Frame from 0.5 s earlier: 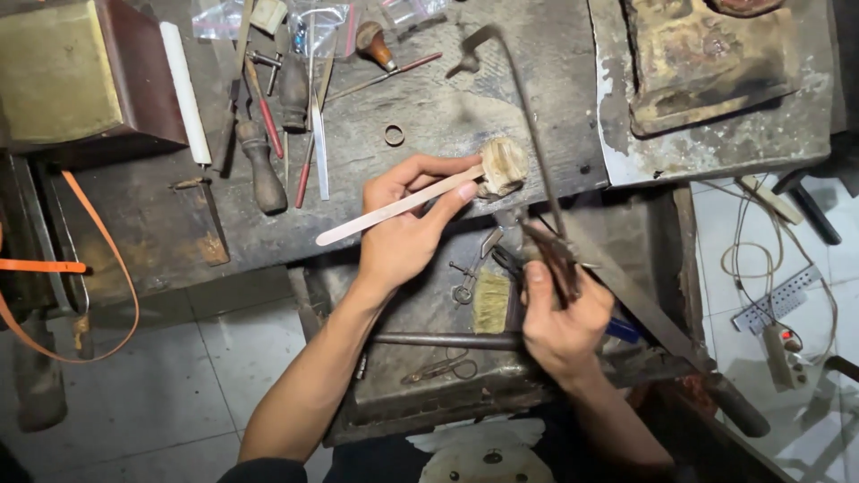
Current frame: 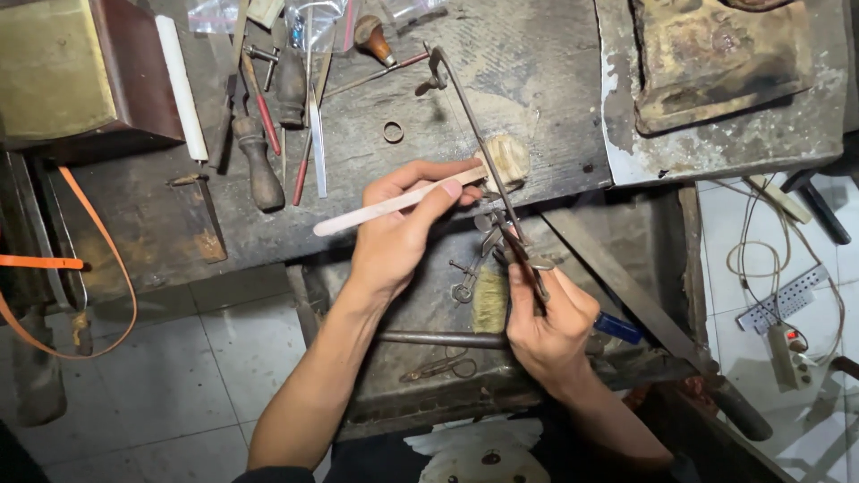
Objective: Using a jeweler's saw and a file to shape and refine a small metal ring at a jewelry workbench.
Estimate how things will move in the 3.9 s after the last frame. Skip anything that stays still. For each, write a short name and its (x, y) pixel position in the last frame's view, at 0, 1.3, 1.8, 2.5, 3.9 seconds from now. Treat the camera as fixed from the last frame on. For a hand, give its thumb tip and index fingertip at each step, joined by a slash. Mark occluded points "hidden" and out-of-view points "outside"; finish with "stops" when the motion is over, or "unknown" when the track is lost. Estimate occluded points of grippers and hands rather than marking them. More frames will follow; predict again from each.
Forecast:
jeweler's saw with wooden handle: (494, 185) (484, 188) (479, 192) (465, 190) (482, 171)
left hand: (462, 181)/(468, 164) (459, 187)/(466, 175) (457, 186)/(462, 183) (453, 186)/(447, 198) (454, 184)/(452, 196)
right hand: (520, 266)/(510, 273) (517, 274)/(515, 238) (514, 275)/(513, 245) (521, 279)/(502, 240) (509, 257)/(507, 224)

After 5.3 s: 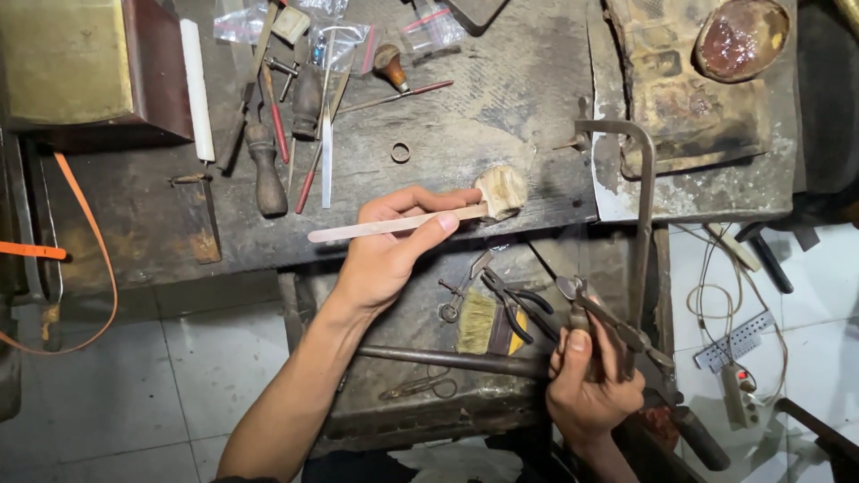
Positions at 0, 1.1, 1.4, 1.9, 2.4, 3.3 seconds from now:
jeweler's saw with wooden handle: (615, 262) (600, 205) (593, 179) stops
copper strip with ring-curled end: (399, 224) (396, 226) (396, 231) (409, 251) (392, 283) (385, 284)
left hand: (455, 218)/(459, 216) (453, 217)/(461, 217) (466, 235)/(465, 212) (477, 259)/(468, 245) (466, 273)/(474, 246) (468, 311)/(494, 287)
right hand: (582, 331)/(583, 312) (624, 271)/(644, 253) (623, 240)/(639, 225) (463, 324)/(475, 274) (464, 364)/(409, 316) (455, 452)/(403, 375)

